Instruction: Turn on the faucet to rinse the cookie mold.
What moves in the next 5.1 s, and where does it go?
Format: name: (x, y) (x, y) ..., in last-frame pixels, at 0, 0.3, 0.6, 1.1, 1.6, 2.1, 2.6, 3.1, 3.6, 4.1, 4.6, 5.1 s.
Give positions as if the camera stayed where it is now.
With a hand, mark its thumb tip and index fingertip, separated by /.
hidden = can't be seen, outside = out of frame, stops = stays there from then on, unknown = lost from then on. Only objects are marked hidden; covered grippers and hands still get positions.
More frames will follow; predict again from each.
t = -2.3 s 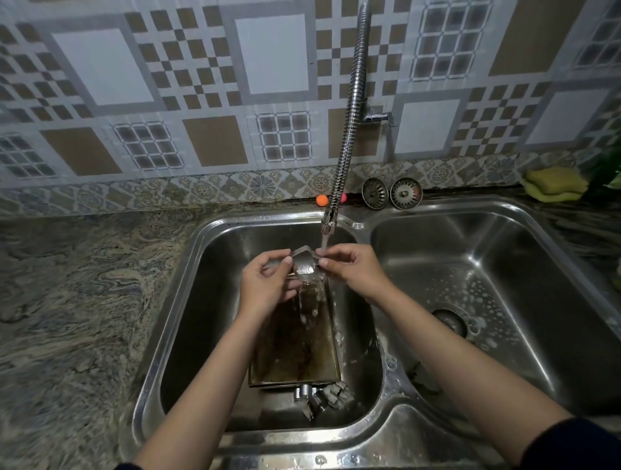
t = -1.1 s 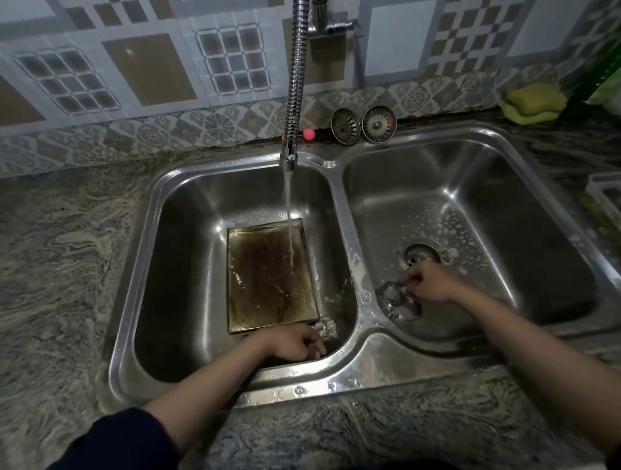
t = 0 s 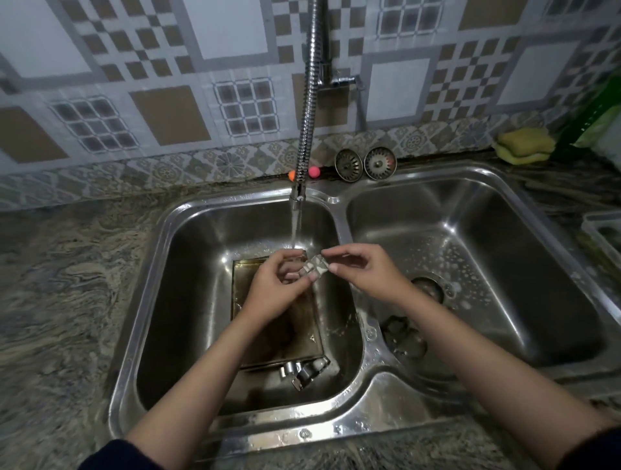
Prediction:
snowflake-shaped metal cookie cutter: (314, 267) (296, 244) (298, 240) (283, 249) (305, 243) (299, 245) (280, 246) (318, 238) (397, 332) (396, 334) (395, 333) hidden
gingerbread-man metal cookie cutter: (290, 369) (290, 369) (290, 369) (290, 369) (290, 369) (290, 369) (290, 369) (290, 369) (295, 343) (301, 316) (306, 288) (304, 256)
left hand: (314, 278)/(306, 256) (294, 248)/(291, 239) (297, 244)/(298, 236) (275, 248)/(275, 240) (297, 239)/(299, 232) (290, 241)/(294, 232) (271, 244)/(274, 237) (300, 243)/(303, 229) (308, 379)/(314, 376) (296, 365)/(305, 364) (295, 282)/(299, 272) (291, 255)/(293, 243)
right hand: (331, 268)/(324, 253) (311, 246)/(307, 234) (311, 243)/(308, 233) (295, 254)/(289, 240) (318, 247)/(315, 228) (313, 245)/(310, 228) (293, 249)/(291, 235) (333, 238)/(329, 224) (410, 326)/(398, 327) (398, 332)/(391, 328) (328, 280)/(322, 268) (313, 249)/(310, 241)

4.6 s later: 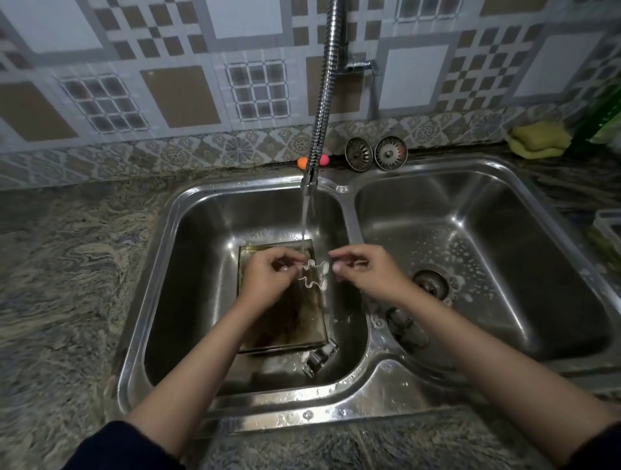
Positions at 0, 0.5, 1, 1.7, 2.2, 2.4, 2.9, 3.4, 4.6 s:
gingerbread-man metal cookie cutter: (313, 274) (312, 243) (307, 245) (314, 235) (293, 237) (295, 237) (311, 235) (301, 234) (407, 287)
candy-shaped metal cookie cutter: (319, 360) (319, 360) (319, 360) (319, 360) (319, 360) (319, 360) (319, 360) (319, 360) (333, 358)
left hand: (302, 268)/(307, 258) (299, 241)/(302, 229) (297, 245)/(296, 238) (309, 227)/(303, 232) (288, 230)/(281, 235) (288, 229)/(286, 233) (297, 238)/(302, 229) (284, 234)/(291, 225) (324, 359)/(327, 360)
right hand: (336, 267)/(330, 256) (321, 236)/(319, 228) (313, 238)/(311, 229) (322, 229)/(321, 216) (301, 233)/(298, 224) (303, 233)/(301, 223) (323, 229)/(322, 216) (316, 225)/(313, 216) (421, 276)/(418, 266)

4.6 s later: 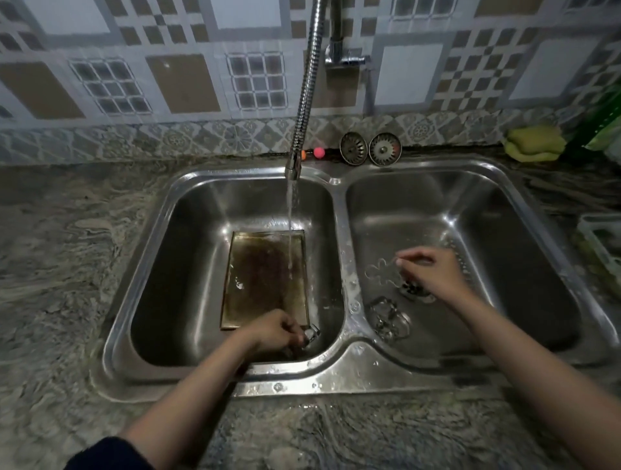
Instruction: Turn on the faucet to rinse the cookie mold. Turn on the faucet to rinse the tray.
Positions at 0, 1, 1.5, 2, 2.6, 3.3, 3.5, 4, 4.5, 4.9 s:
gingerbread-man metal cookie cutter: (383, 273) (382, 324) stops
candy-shaped metal cookie cutter: (308, 336) (295, 244) (298, 214) (277, 218) (275, 218) (289, 214) (277, 218) (303, 204) (380, 301) (378, 304)
stained golden baking tray: (266, 279) (266, 279) (266, 279) (266, 279) (266, 279) (266, 279) (266, 279) (266, 279) (266, 277) (265, 262)
left hand: (302, 338)/(304, 340) (281, 253)/(282, 243) (283, 217)/(287, 209) (261, 220)/(264, 213) (258, 217)/(262, 211) (275, 213)/(279, 208) (261, 218)/(265, 212) (239, 265)/(238, 260) (230, 291)/(233, 287) (232, 264)/(238, 247)
right hand: (399, 265)/(397, 255) (310, 245)/(303, 228) (321, 218)/(318, 200) (297, 220)/(294, 206) (297, 222)/(292, 206) (314, 215)/(308, 198) (301, 221)/(297, 205) (329, 210)/(327, 195) (404, 308)/(396, 303) (382, 257)/(380, 252)

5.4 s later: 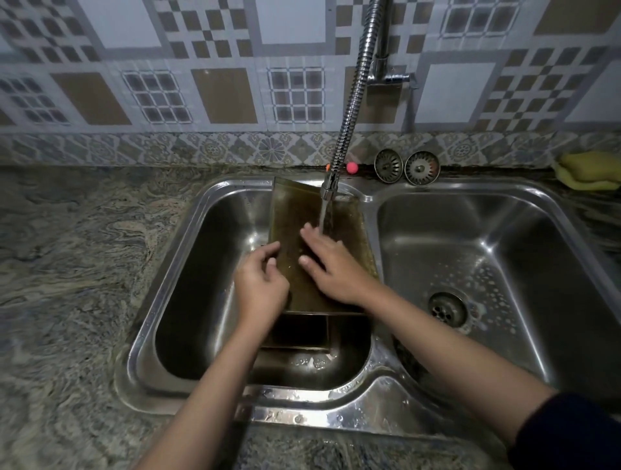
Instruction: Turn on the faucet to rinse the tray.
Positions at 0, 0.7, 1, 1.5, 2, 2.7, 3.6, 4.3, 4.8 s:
stained golden baking tray: (318, 252) (311, 213) (343, 227) (337, 241) (353, 245) (319, 237) (304, 245) (345, 247) (359, 251)
left hand: (270, 260)/(278, 244) (282, 236)/(287, 216) (299, 239)/(307, 222) (290, 250)/(298, 236) (300, 262)/(307, 247) (272, 256)/(277, 240) (290, 208)/(317, 209) (304, 252)/(299, 235) (319, 248)/(315, 226)
right hand: (301, 257)/(303, 227) (302, 238)/(301, 206) (310, 212)/(319, 185) (309, 256)/(306, 224) (337, 226)/(351, 200) (335, 259)/(328, 231) (313, 244)/(306, 215) (344, 241)/(339, 219) (338, 218)/(349, 189)

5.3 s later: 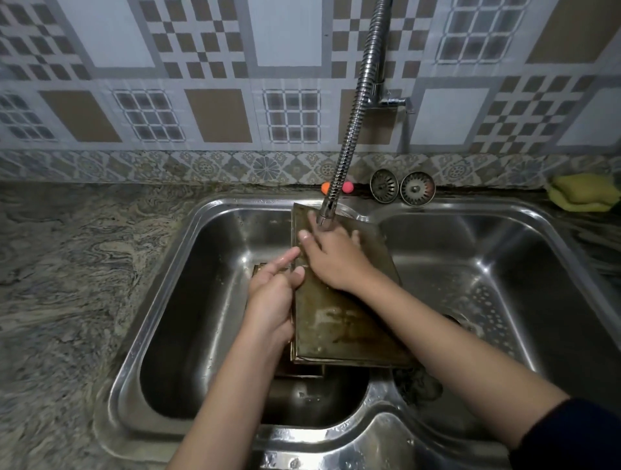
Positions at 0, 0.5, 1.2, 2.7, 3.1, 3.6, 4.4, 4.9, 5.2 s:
stained golden baking tray: (347, 289) (340, 253) (332, 272) (444, 304) (446, 309) stops
stained golden baking tray: (291, 366) (291, 366) (291, 366) (294, 316) (304, 277) (327, 280) (278, 276) (303, 288) (276, 251)
left hand: (304, 273)/(301, 246) (298, 268)/(287, 250) (287, 279)/(280, 262) (260, 306)/(265, 295) (263, 259)/(268, 237) (275, 276)/(281, 267) (238, 280)/(241, 272) (274, 275)/(280, 276) (255, 217)/(283, 210)
right hand: (302, 232)/(305, 218) (309, 254)/(312, 214) (315, 304)/(309, 262) (404, 293)/(406, 274) (355, 266)/(354, 243) (292, 296)/(285, 259) (316, 288)/(307, 269) (330, 276)/(314, 255) (288, 291)/(274, 266)

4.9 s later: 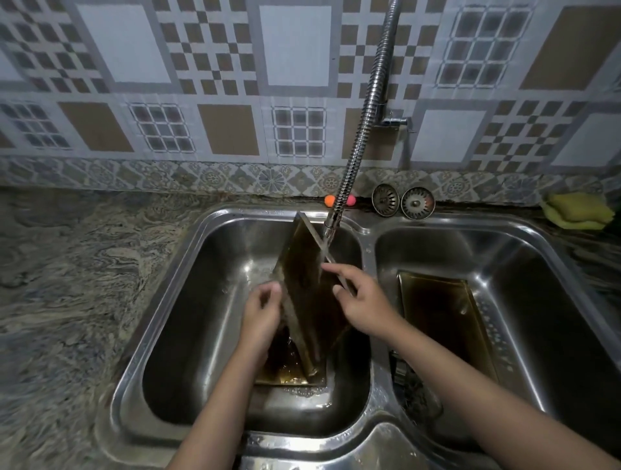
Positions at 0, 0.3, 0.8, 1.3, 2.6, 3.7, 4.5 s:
stained golden baking tray: (309, 296) (287, 258) (337, 299) (346, 308) (324, 285) (440, 321) (438, 318)
stained golden baking tray: (286, 360) (286, 360) (286, 360) (286, 360) (286, 360) (300, 319) (317, 295)
left hand: (279, 284)/(284, 284) (264, 226)/(290, 220) (303, 300)/(292, 272) (302, 297)/(297, 266) (280, 299)/(274, 277) (255, 342)/(258, 320) (262, 294)/(270, 275)
right hand: (333, 285)/(318, 265) (294, 298)/(281, 273) (327, 280)/(334, 255) (330, 265)/(346, 242) (364, 271)/(356, 243) (402, 310)/(409, 282) (292, 270)/(302, 247)

